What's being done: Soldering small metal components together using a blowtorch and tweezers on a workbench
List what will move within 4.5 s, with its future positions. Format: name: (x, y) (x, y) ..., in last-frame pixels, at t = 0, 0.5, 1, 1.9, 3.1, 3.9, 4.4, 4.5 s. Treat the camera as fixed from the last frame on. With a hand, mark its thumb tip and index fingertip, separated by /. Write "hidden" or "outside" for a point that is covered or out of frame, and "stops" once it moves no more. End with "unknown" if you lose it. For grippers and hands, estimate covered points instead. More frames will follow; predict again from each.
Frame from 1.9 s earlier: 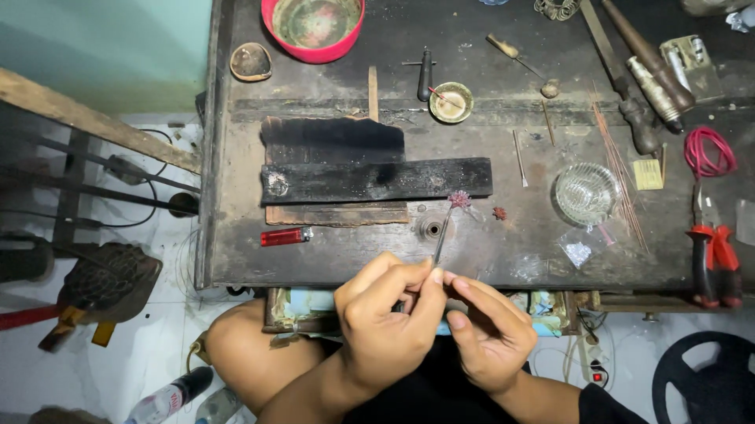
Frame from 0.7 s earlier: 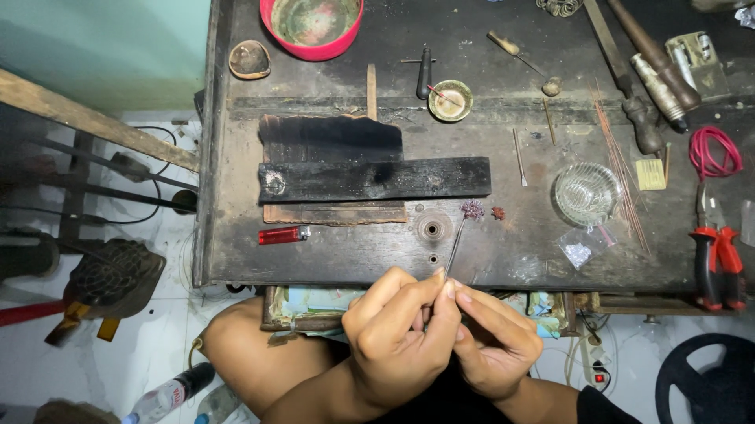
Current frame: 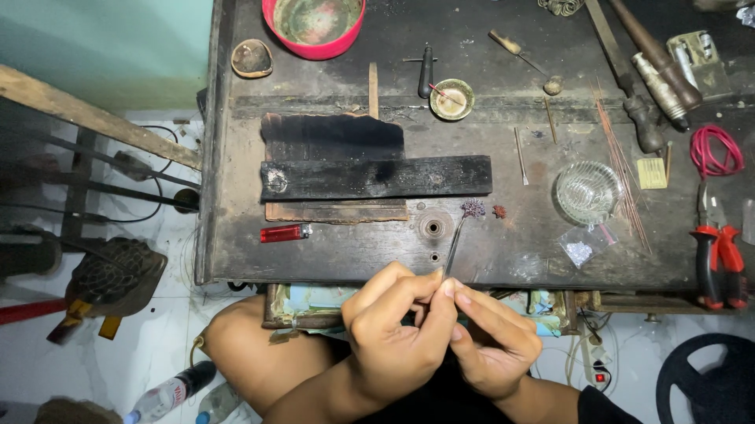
metal tweezers: (452, 252) (441, 243) (416, 234) (378, 220) (357, 199) (348, 198) (351, 195) (354, 201)
small spiky metal ornament: (473, 208) (455, 203) (433, 197) (399, 189) (365, 190) (366, 189) (386, 191) (392, 196)
light blue tool drawer: (413, 309) (413, 309) (413, 309) (437, 328) (418, 326) stops
left hand: (445, 280)/(448, 284) (441, 279)/(432, 263) (424, 265)/(420, 281) (363, 235)/(371, 234) (347, 205)/(348, 204) (329, 189)/(344, 189) (333, 202)/(338, 195) (337, 208)/(344, 202)
right hand: (451, 325)/(461, 296) (444, 303)/(449, 279) (425, 315)/(427, 289) (426, 373)/(422, 347) (482, 307)/(483, 308) (490, 295)/(491, 296) (498, 288)/(500, 287) (494, 287)/(497, 288)

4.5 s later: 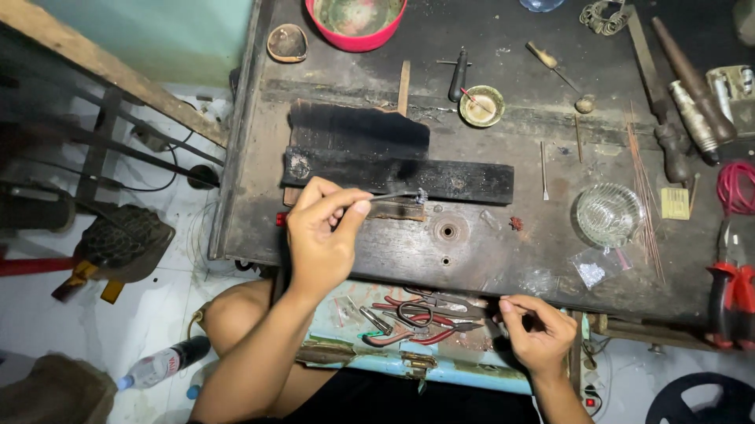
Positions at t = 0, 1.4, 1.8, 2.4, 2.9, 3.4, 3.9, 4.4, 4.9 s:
metal tweezers: (381, 197) (380, 203) (366, 178) (361, 174) (377, 207) (371, 187) (369, 172) stops
small spiky metal ornament: (420, 196) (400, 183) (395, 177) (398, 182) stops
left hand: (364, 201)/(372, 196) (372, 218)/(375, 209) (350, 184)/(360, 183) (347, 180)/(352, 173) (371, 214)/(374, 208) (353, 189)/(362, 188) (351, 166)/(364, 168) stops

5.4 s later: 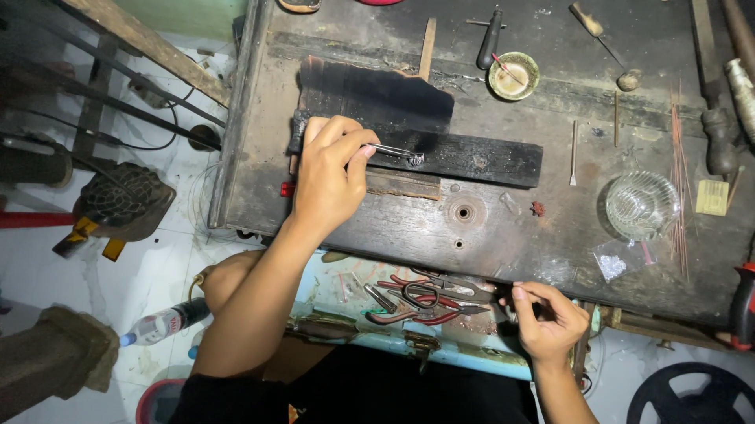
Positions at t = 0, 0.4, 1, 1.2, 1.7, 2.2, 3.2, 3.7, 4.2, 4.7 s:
metal tweezers: (381, 147) (383, 145) (383, 144) (382, 143) (383, 144) (382, 143) (395, 213) (388, 230) (400, 254) (419, 257)
ribbed glass bowl: (641, 205) (641, 205) (641, 205) (641, 205) (641, 205) (641, 205) (641, 205) (626, 209) (481, 235) (469, 238)
left hand: (364, 145)/(377, 146) (366, 140)/(379, 143) (366, 139)/(380, 140) (366, 138)/(379, 139) (365, 137)/(381, 140) (365, 136)/(381, 139) (403, 213)/(403, 210) (392, 233)/(386, 229) (407, 253)/(398, 250) (427, 259)/(420, 255)
right hand: (519, 285)/(521, 284) (520, 284)/(520, 285) (520, 286)/(520, 286) (520, 285)/(520, 286) (519, 285)/(520, 286) (519, 285)/(520, 285) (608, 235)/(698, 213) (592, 224)/(693, 190) (458, 260)/(527, 208) (448, 260)/(501, 219)

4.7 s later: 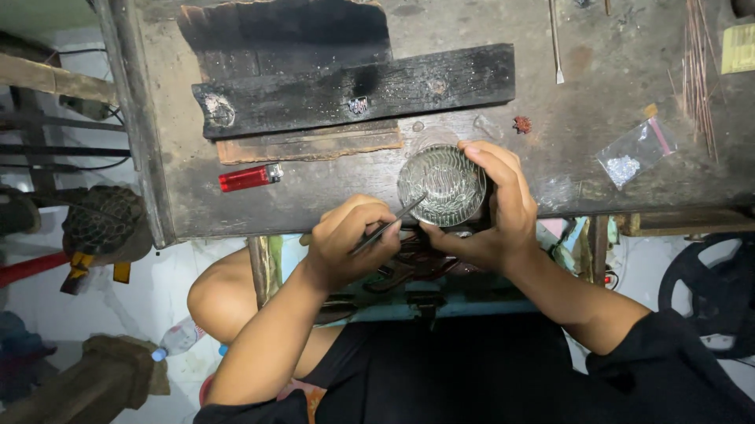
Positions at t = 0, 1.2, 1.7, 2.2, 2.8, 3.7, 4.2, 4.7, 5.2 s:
metal tweezers: (388, 224) (388, 220) (336, 211) (299, 175) (307, 147) (316, 144) (315, 145) (317, 144) (304, 150)
ribbed glass bowl: (442, 185) (441, 186) (517, 158) (632, 75) stops
left hand: (398, 224)/(390, 221) (396, 219)/(391, 217) (352, 202)/(341, 207) (302, 169)/(295, 172) (308, 135)/(301, 138) (314, 134)/(307, 135) (315, 133)/(308, 134) (315, 133)/(309, 134) (307, 138)/(297, 143)
right hand: (423, 218)/(472, 154) (424, 219)/(467, 159) (492, 189)/(570, 119) (594, 99)/(710, 30) (343, 258)/(338, 176) (326, 248)/(330, 155) (327, 249)/(331, 154) (324, 249)/(330, 153) (323, 257)/(323, 198)

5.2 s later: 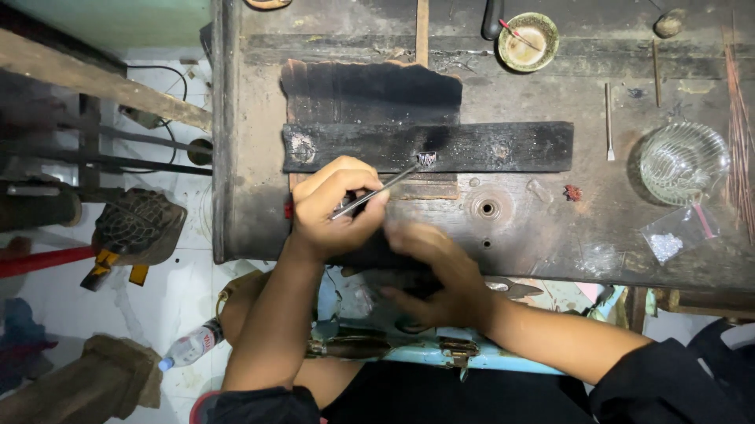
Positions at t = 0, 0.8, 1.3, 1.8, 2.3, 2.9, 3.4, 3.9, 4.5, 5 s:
metal tweezers: (375, 192) (399, 234) (399, 234) (399, 234) (399, 234) (399, 234) (399, 234) (399, 234) (399, 234) (448, 255)
light blue tool drawer: (460, 320) (461, 312) (465, 302) (461, 297) stops
red lighter: (288, 211) (288, 211) (288, 211) (288, 211) (288, 211) (313, 222) (432, 236) (344, 231) (286, 200) (286, 200)
slim metal blowtorch: hidden hidden hidden (74, 276) (313, 331) (481, 272) (479, 281) (450, 277) (380, 268) (395, 260)
left hand: (392, 186)/(382, 189) (265, 250)/(284, 235) (164, 132)/(184, 128) (141, 310)/(140, 291) (339, 358)/(358, 359) (313, 241)/(312, 221) (426, 220)/(445, 268) (357, 270)/(336, 244) (376, 324)/(366, 304) (391, 315)/(390, 303)
right hand: (378, 293)/(390, 239) (415, 365)/(426, 351) (425, 344)/(447, 348) outside/(324, 394) (354, 367)/(352, 370) (472, 351)/(482, 302) (458, 368)/(494, 332) (434, 356)/(469, 302) (394, 305)/(388, 243) (430, 295)/(439, 277)

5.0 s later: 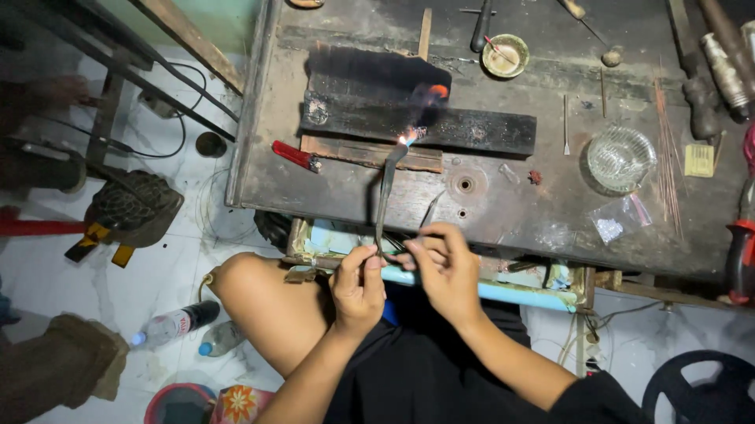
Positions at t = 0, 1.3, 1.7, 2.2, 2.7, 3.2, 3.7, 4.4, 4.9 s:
metal tweezers: (427, 218) (448, 155) stops
right hand: (409, 244)/(417, 230) (457, 165)/(459, 162) (454, 165)/(458, 161) stops

